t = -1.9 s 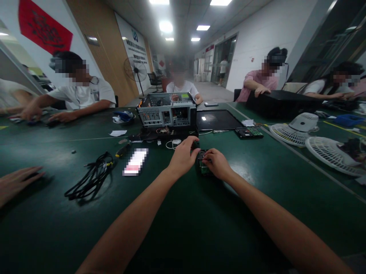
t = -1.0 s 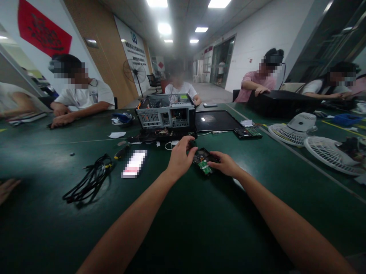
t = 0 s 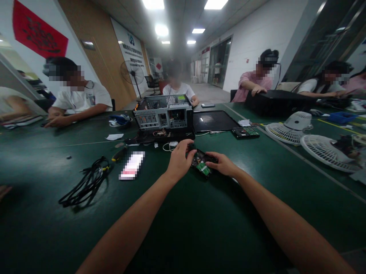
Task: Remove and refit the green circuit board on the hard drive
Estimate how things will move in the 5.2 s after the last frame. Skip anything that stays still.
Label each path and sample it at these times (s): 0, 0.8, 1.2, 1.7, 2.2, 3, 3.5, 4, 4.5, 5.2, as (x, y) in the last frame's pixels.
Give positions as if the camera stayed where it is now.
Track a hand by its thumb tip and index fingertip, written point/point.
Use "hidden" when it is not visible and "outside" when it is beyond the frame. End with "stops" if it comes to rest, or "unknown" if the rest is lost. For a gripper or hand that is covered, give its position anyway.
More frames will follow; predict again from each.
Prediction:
right hand: (207, 163)/(205, 153) (207, 162)/(210, 158) stops

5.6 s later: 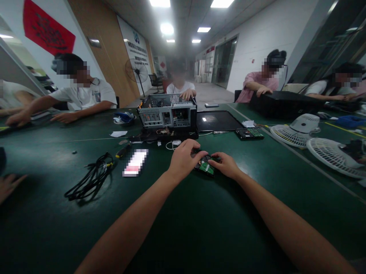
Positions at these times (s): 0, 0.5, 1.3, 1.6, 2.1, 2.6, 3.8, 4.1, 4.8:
left hand: (205, 152)/(200, 147) (198, 148)/(202, 143) (201, 151)/(202, 146) (199, 149)/(203, 143) (201, 151)/(206, 145) stops

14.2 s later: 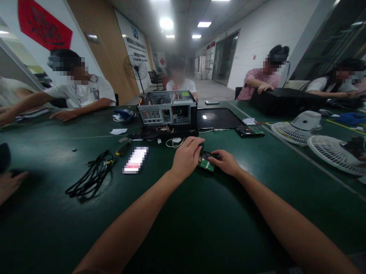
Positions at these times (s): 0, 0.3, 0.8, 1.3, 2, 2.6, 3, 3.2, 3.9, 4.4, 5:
left hand: (199, 146)/(205, 140) (201, 148)/(205, 141) (203, 148)/(203, 142) (199, 146)/(200, 141) (204, 149)/(203, 144) (199, 147)/(204, 141) (203, 148)/(203, 143) (204, 149)/(201, 144) (200, 147)/(204, 141) (205, 149)/(204, 147) (206, 150)/(203, 146)

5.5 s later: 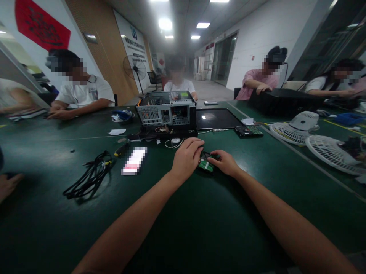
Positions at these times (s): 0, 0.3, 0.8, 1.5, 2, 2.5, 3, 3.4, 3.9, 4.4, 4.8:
short dark-handled screwdriver: (197, 150) (197, 149) (197, 150) (196, 150) (196, 150) (196, 149) (197, 150) (197, 148) (191, 142) hidden hidden
left hand: (202, 148)/(205, 143) (205, 150)/(201, 145) (201, 147)/(205, 142) (204, 150)/(199, 145) (199, 147)/(204, 142) (203, 150)/(200, 145) (201, 148)/(205, 143) (205, 151)/(202, 144) (197, 143)/(196, 135) (196, 161)/(189, 166) (208, 175)/(198, 159)
right hand: (210, 158)/(211, 154) (209, 159)/(211, 154) (209, 158)/(211, 154) (209, 158)/(211, 154) (210, 158)/(211, 154) (210, 158)/(211, 154) (210, 158)/(211, 154) (210, 158)/(211, 154) (210, 157)/(211, 154) (213, 156)/(212, 155) (214, 152)/(209, 150)

